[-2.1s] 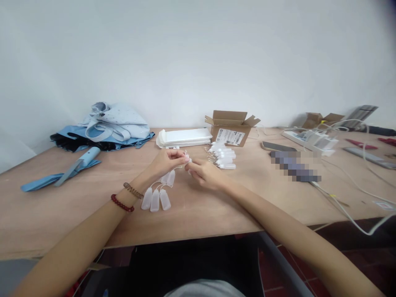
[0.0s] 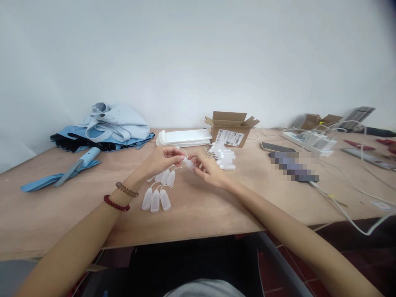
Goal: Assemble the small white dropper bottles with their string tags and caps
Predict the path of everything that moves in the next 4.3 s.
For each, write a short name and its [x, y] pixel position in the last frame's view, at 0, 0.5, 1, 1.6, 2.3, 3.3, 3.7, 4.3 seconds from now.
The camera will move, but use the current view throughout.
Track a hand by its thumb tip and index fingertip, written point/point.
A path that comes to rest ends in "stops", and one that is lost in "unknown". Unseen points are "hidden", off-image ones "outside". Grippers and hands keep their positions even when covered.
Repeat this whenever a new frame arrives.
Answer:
small translucent dropper bottle: [189, 164] [190, 158] [194, 159] [193, 159] [193, 156] [194, 160] stops
left hand: [187, 158]/[186, 157] [184, 157]/[184, 155] [188, 160]/[184, 157] [189, 156]/[184, 158] [188, 153]/[184, 155] [192, 156]/[190, 169] stops
right hand: [195, 170]/[188, 161] [197, 157]/[196, 155] [199, 152]/[200, 157] [194, 162]/[194, 158] [196, 153]/[200, 165] [197, 151]/[203, 171] [198, 152]/[202, 167] [198, 153]/[201, 167]

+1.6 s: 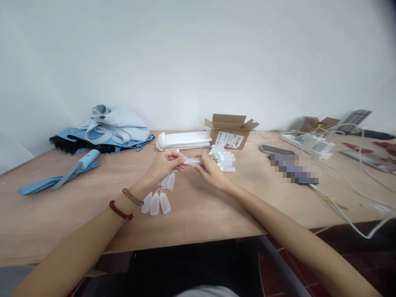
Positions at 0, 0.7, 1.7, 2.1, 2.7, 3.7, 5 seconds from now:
small translucent dropper bottle: [194, 162] [193, 158] [195, 162] [195, 161] [195, 163] [193, 161] [223, 145]
left hand: [190, 159]/[184, 161] [188, 156]/[184, 157] [192, 159]/[190, 171] [191, 158]/[190, 171] [191, 159]/[191, 170] [189, 156]/[188, 167] [166, 158]/[169, 156]
right hand: [194, 165]/[194, 160] [197, 156]/[200, 167] [198, 154]/[203, 173] [198, 155]/[202, 170] [198, 155]/[201, 170] [193, 163]/[191, 162] [229, 145]/[225, 143]

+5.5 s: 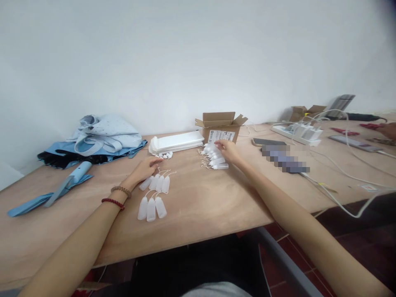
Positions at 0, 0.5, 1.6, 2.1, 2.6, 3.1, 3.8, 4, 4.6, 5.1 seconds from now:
small translucent dropper bottle: [166, 185] [166, 185] [166, 185] [169, 186] [179, 181] [183, 168] [179, 172] [179, 173] [179, 167] [184, 165]
tiny white bottle cap: hidden hidden hidden hidden [167, 154] [170, 163] [175, 167] [175, 168] [172, 165] [178, 165]
left hand: [159, 165]/[164, 160] [157, 166]/[163, 161] [153, 170]/[165, 164] [156, 161]/[165, 157] [166, 154]/[167, 155] [174, 159]/[171, 164] [177, 165]/[178, 167] [179, 165]/[177, 169] [176, 161]/[171, 171] [181, 165]/[178, 165]
right hand: [218, 146]/[214, 144] [222, 144]/[217, 144] [173, 189]/[164, 187] [175, 186]/[167, 186] [178, 181]/[178, 184] [182, 177]/[181, 174] [188, 179]/[179, 179] [189, 180]/[180, 181] [185, 168]/[185, 163] [188, 160]/[190, 163]

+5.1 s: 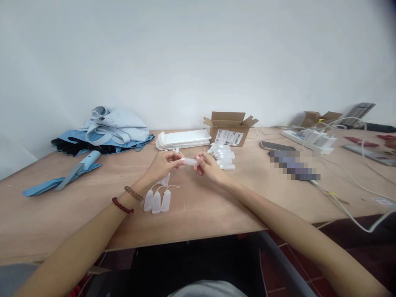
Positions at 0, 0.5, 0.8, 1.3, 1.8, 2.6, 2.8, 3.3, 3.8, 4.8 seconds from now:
small translucent dropper bottle: [191, 162] [192, 161] [192, 159] [191, 158] [191, 157] [191, 158] [191, 158] [195, 160] [219, 146] [220, 149]
tiny white bottle cap: [184, 161] [185, 161] [185, 159] [183, 158] [184, 157] [184, 158] [184, 158] [188, 158] [213, 144] hidden
left hand: [188, 161]/[185, 161] [188, 162]/[187, 165] [187, 159]/[186, 168] [185, 154]/[184, 167] [187, 158]/[187, 161] [186, 155]/[183, 167] [186, 155]/[182, 169] [189, 159]/[184, 168] [158, 152]/[162, 153] [155, 162]/[165, 156]
right hand: [195, 157]/[196, 160] [198, 155]/[197, 159] [198, 154]/[197, 159] [195, 160]/[190, 156] [195, 160]/[191, 157] [194, 162]/[189, 158] [194, 161]/[189, 158] [196, 157]/[200, 167] [220, 143]/[219, 147] [215, 148]/[212, 147]

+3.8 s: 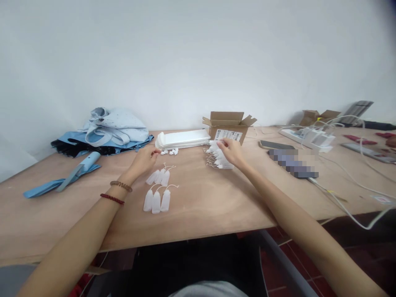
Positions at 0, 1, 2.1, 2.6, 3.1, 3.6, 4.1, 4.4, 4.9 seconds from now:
small translucent dropper bottle: [165, 200] [165, 200] [184, 176] [186, 164] [186, 170] [186, 174] [186, 164] stops
tiny white bottle cap: hidden hidden [163, 154] [179, 158] [183, 163] [184, 167] [181, 157] stops
left hand: [158, 153]/[162, 153] [155, 162]/[165, 156] [161, 156]/[164, 155] [181, 159]/[180, 156] [184, 164]/[184, 160] [184, 166]/[187, 164] [182, 159]/[182, 154] [181, 156]/[180, 150] [183, 157]/[181, 155]
right hand: [219, 143]/[219, 146] [215, 148]/[211, 147] [184, 186]/[181, 184] [188, 176]/[183, 172] [190, 181]/[183, 178] [187, 182]/[182, 179] [190, 171]/[193, 168] [191, 164]/[195, 163] [190, 164]/[195, 161]

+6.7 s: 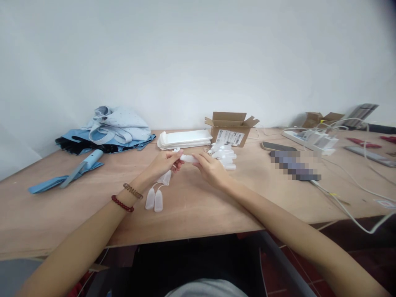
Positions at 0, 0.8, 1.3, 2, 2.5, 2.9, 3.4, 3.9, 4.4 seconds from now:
small translucent dropper bottle: [188, 158] [191, 160] [191, 158] [224, 140] [222, 145] stops
tiny white bottle cap: [181, 158] [185, 160] [184, 157] [217, 139] hidden hidden hidden hidden hidden
left hand: [185, 151]/[183, 164] [189, 161]/[189, 163] [185, 154]/[185, 163] [167, 153]/[174, 153] [163, 154]/[169, 152] [162, 155]/[166, 153] [167, 154]/[168, 151] [171, 155]/[173, 152] [172, 156]/[174, 153]
right hand: [195, 163]/[190, 157] [197, 158]/[200, 170] [196, 159]/[191, 156] [227, 141]/[224, 136] [228, 144]/[223, 139] [224, 143]/[221, 138] [175, 185]/[165, 176] [171, 187]/[165, 180] [170, 184]/[169, 183]

